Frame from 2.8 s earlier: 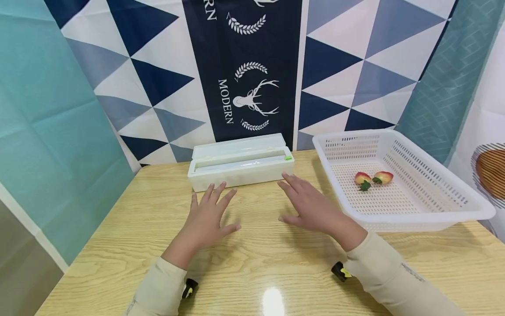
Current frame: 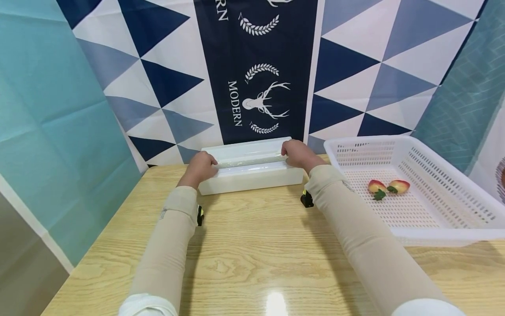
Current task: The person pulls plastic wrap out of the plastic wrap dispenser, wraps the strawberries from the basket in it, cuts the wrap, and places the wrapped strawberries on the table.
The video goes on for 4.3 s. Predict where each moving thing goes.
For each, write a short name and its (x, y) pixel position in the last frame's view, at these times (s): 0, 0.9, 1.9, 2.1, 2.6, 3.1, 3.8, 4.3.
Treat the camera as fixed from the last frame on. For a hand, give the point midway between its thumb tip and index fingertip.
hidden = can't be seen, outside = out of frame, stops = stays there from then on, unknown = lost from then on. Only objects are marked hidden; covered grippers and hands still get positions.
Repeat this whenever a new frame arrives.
clear plastic wrap sheet: (250, 161) (249, 155) (250, 152) (250, 151) (250, 149) (250, 147) (249, 141) (250, 137)
left hand: (224, 166) (220, 157) (217, 150) (217, 148) (215, 143) (214, 137) (211, 126) (208, 120)
right hand: (295, 156) (298, 147) (301, 139) (302, 138) (305, 134) (305, 127) (306, 115) (307, 108)

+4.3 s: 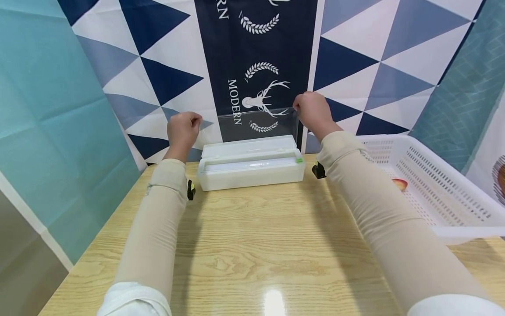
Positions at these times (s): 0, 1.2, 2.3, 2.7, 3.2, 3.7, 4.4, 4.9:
clear plastic wrap sheet: (249, 135) (249, 127) (249, 121) (249, 117) (248, 115) (248, 112) (246, 109) (248, 131)
left hand: (208, 118) (204, 101) (198, 88) (196, 84) (194, 78) (190, 74) (185, 72) (182, 110)
right hand: (306, 107) (309, 90) (311, 74) (312, 68) (312, 64) (314, 57) (312, 52) (324, 98)

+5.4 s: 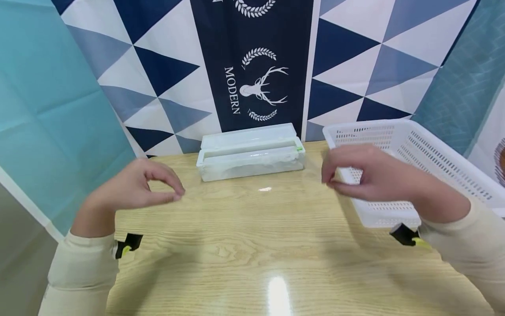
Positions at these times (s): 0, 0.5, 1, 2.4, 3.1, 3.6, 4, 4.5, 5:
clear plastic wrap sheet: (253, 176) (255, 206) (256, 212) (260, 209) stops
red strawberry with green leaves: (374, 173) (374, 173) (374, 173) (374, 173) (374, 173) (374, 173) (373, 173) (372, 160) (366, 134)
left hand: (188, 197) (208, 249) (212, 260) (233, 261) (255, 243) (259, 244) (260, 245) stops
right hand: (333, 185) (331, 241) (329, 251) (347, 254) (381, 147) (377, 165) (376, 170) (378, 158) (370, 129)

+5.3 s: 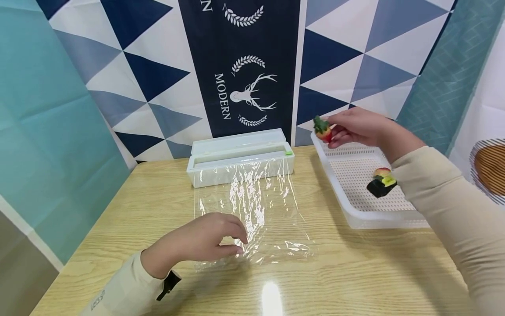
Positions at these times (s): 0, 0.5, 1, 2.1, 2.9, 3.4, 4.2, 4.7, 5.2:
red strawberry with green leaves: (324, 132) (273, 166) (250, 207) (257, 228) (255, 232) stops
left hand: (251, 248) (250, 225) (246, 204) (243, 226) (225, 242) (221, 244) (211, 272) (206, 267) (205, 263)
right hand: (331, 127) (280, 161) (256, 199) (269, 233) (267, 236) (273, 232) (319, 253) (325, 251) (321, 242)

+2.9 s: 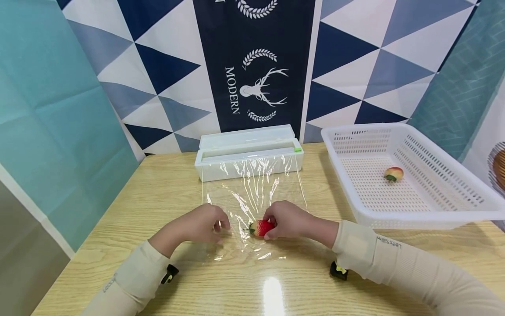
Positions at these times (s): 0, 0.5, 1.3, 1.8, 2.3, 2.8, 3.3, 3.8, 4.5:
left hand: (232, 237) (228, 238) (218, 266) (213, 261) (212, 257) (211, 243) (213, 233) (217, 229) (219, 232)
right hand: (274, 232) (281, 229) (327, 251) (334, 250) (330, 241) (324, 225) (321, 212) (319, 214) (318, 222)

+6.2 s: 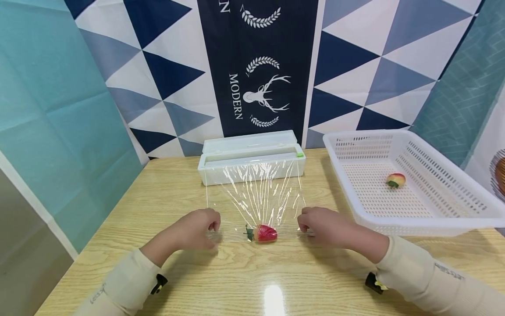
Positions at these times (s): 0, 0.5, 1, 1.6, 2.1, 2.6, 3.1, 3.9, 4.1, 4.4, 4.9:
clear plastic wrap sheet: (257, 204) (257, 203) (256, 202) (256, 198) (256, 195) (256, 191) (255, 189) (255, 185) (255, 184) stops
red strawberry with green leaves: (264, 233) (264, 234) (263, 232) (263, 226) (262, 219) (260, 215) (261, 212) (259, 205) (259, 202) (258, 199) (260, 195)
left hand: (222, 240) (254, 241) (258, 237) (260, 228) (259, 218) (258, 211) (259, 208) (257, 205) (257, 201) (256, 196) (254, 190)
right hand: (318, 234) (287, 238) (281, 235) (281, 228) (276, 217) (277, 208) (278, 209) (275, 202) (273, 199) (276, 193) (281, 190)

